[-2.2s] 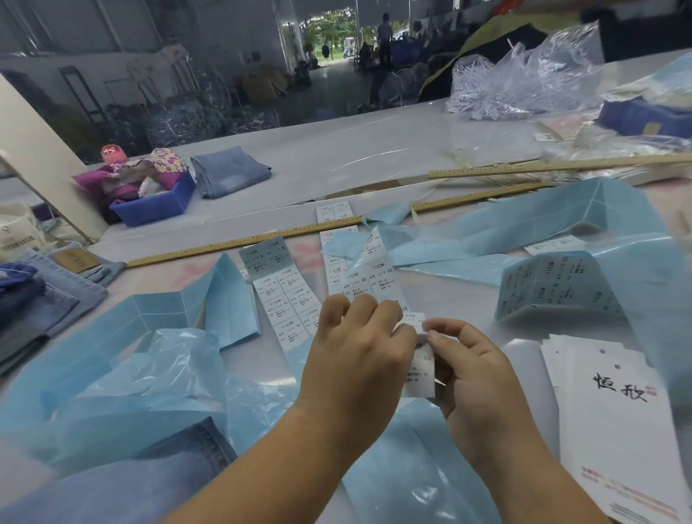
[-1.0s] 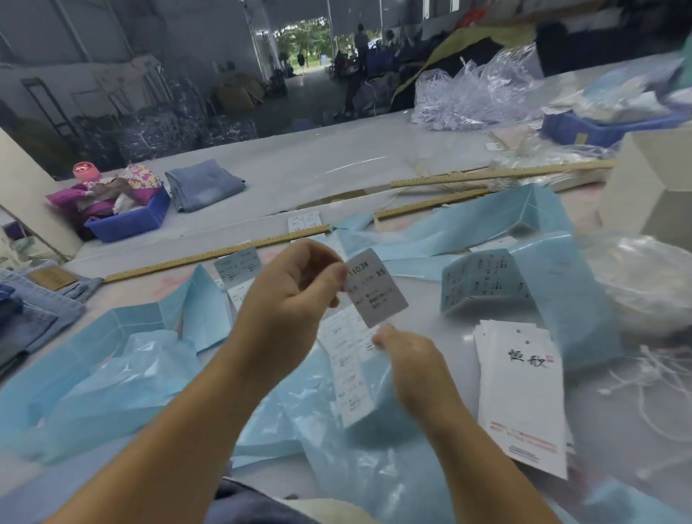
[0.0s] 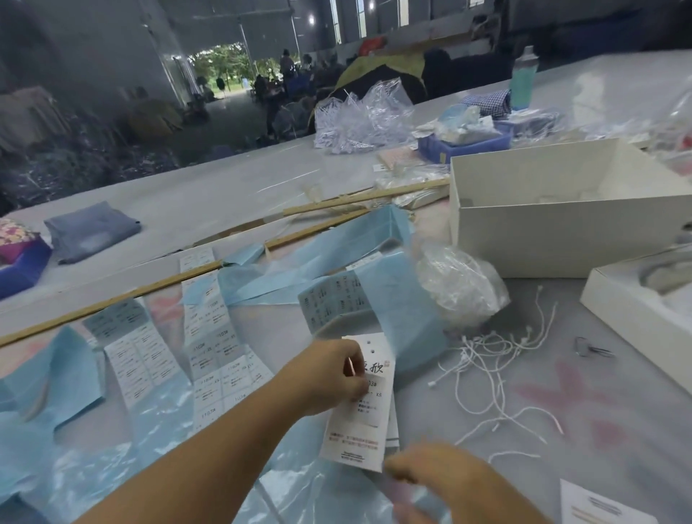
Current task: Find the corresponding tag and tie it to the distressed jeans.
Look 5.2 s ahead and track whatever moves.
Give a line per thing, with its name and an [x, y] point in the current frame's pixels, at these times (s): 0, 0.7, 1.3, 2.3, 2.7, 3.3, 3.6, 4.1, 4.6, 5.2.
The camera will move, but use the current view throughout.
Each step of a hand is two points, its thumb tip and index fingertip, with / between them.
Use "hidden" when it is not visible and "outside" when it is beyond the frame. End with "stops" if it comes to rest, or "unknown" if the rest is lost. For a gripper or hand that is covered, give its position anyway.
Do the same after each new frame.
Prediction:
small printed size sticker: [371, 394] [373, 395] hidden hidden hidden outside [231, 476] [250, 469] outside hidden
white hang tag with black characters: [362, 408] [369, 400] [382, 405] [366, 392] [323, 508] outside [234, 478] [247, 477] hidden hidden
white hang tag with black characters: hidden hidden hidden hidden hidden hidden [338, 403] [362, 410] [345, 489] outside
left hand: [369, 377]/[361, 373] [396, 407]/[344, 386] [348, 407]/[349, 405] [371, 444]/[384, 443] [362, 504]/[310, 422] outside [189, 431]/[169, 476] [206, 440]/[207, 446] unknown
right hand: [377, 467]/[358, 433] [446, 401]/[441, 395] [440, 372]/[440, 388] [385, 444]/[374, 453] [337, 453]/[320, 486] outside [357, 419]/[356, 454] [397, 379]/[392, 391] unknown

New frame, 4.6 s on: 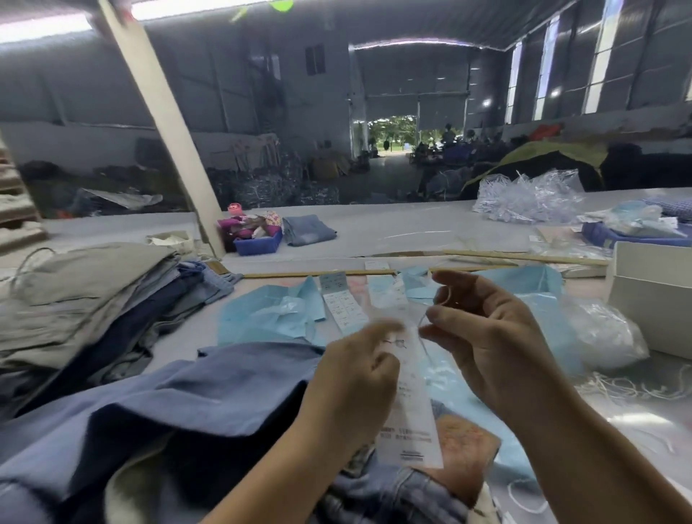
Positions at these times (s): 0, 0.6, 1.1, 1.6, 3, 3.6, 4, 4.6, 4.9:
small printed size sticker: [424, 372] [358, 430] hidden hidden [435, 484] [442, 493] [447, 499] hidden hidden
white hang tag with black characters: [407, 394] [361, 451] [374, 421] [387, 449] [434, 510] outside outside outside outside
white tag string: [442, 300] [336, 368] [398, 358] [391, 397] hidden [442, 417] [454, 418] [473, 421] [517, 460]
blue distressed jeans: [205, 432] [205, 432] [205, 432] [205, 432] [205, 432] [205, 432] [205, 432] [205, 432] [242, 452]
left hand: [389, 348]/[412, 315] [356, 395]/[360, 420] [367, 364]/[371, 387] [385, 392]/[392, 402] [416, 461]/[448, 411] [441, 403]/[447, 414] [451, 411]/[450, 427] [461, 401]/[472, 412] [475, 496]/[462, 465]
right hand: [423, 314]/[426, 278] [350, 337]/[346, 303] [391, 378]/[393, 364] [384, 403]/[381, 420] [447, 418]/[444, 437] [441, 408]/[450, 445] [447, 422]/[465, 460] [471, 423]/[470, 436] [505, 431]/[506, 450]

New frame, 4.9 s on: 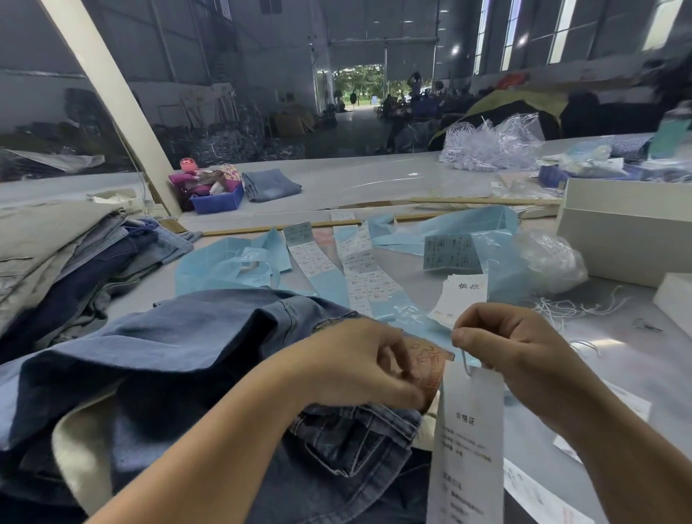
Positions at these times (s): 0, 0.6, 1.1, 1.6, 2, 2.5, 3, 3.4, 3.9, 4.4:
white hang tag with black characters: [468, 448] [448, 466] [452, 469] [444, 475] [433, 473] [446, 441] [487, 443] [486, 439] [481, 441] [434, 448]
white tag string: [465, 360] [410, 355] hidden hidden hidden [418, 350] [455, 366] [445, 364] [457, 355] [446, 363]
blue distressed jeans: [205, 389] [202, 387] [196, 388] [194, 381] [190, 382] [193, 385] stops
left hand: [428, 396]/[417, 373] [414, 315]/[404, 323] [385, 348]/[419, 345] [398, 343]/[415, 346] [414, 357]/[407, 356] [384, 308]/[406, 311] [440, 332]/[454, 332] [428, 314]/[435, 321] [429, 313]/[432, 317] [440, 334]/[454, 321]
right hand: [455, 336]/[456, 353] [418, 367]/[420, 382] [425, 347]/[431, 374] [415, 353]/[419, 371] [417, 353]/[419, 365] [433, 345]/[418, 337] [441, 321]/[441, 306] [428, 330]/[428, 328] [447, 335]/[425, 336] [423, 336]/[444, 358]

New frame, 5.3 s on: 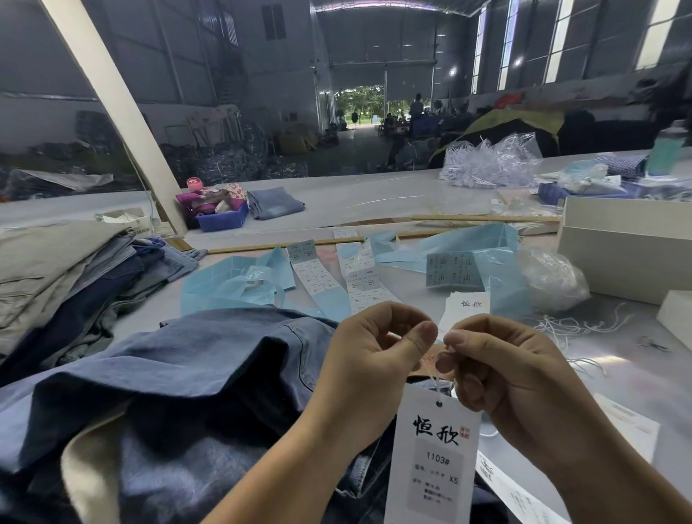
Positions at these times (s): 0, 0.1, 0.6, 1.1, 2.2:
small printed size sticker: [436, 478] [436, 480] [434, 476] [427, 478] [429, 489]
white hang tag with black characters: [434, 465] [434, 467] [432, 467] [426, 472] [427, 481]
left hand: [438, 326]/[440, 337] [442, 328]/[448, 335] [448, 325]/[447, 343] [453, 349]/[433, 354] [440, 356]/[430, 333]
right hand: [450, 345]/[447, 350] [453, 341]/[450, 345] [450, 345]/[442, 347] [446, 343]/[437, 351] [441, 349]/[430, 362]

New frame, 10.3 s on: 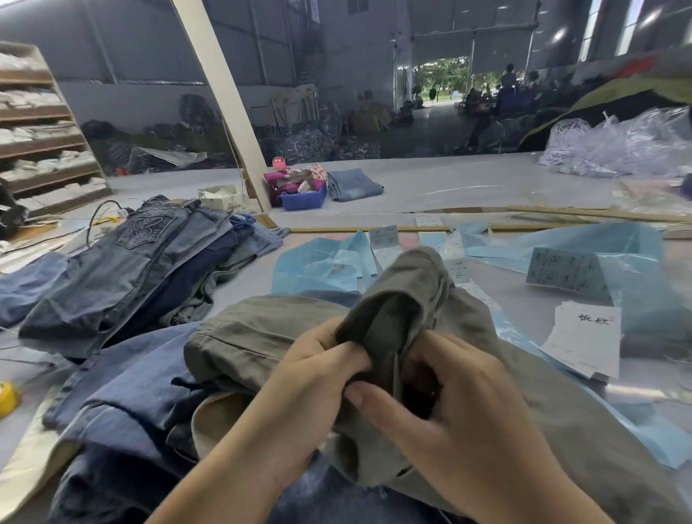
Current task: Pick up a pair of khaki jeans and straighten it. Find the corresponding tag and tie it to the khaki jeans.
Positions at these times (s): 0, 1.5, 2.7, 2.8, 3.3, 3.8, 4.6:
khaki jeans: [395, 362] [413, 399] [421, 398] [421, 398] [417, 382] [378, 358] [383, 352]
left hand: [377, 366]/[392, 360] [417, 360]/[433, 351] [430, 384]/[436, 345] [417, 373]/[432, 340] [429, 364]/[419, 318] [316, 221]/[343, 212] [363, 271]/[362, 263]
right hand: [350, 399]/[421, 403] [430, 404]/[425, 420] [426, 395]/[434, 418] [418, 392]/[432, 418] [430, 389]/[437, 388] [390, 360]/[374, 299] [398, 304]/[399, 299]

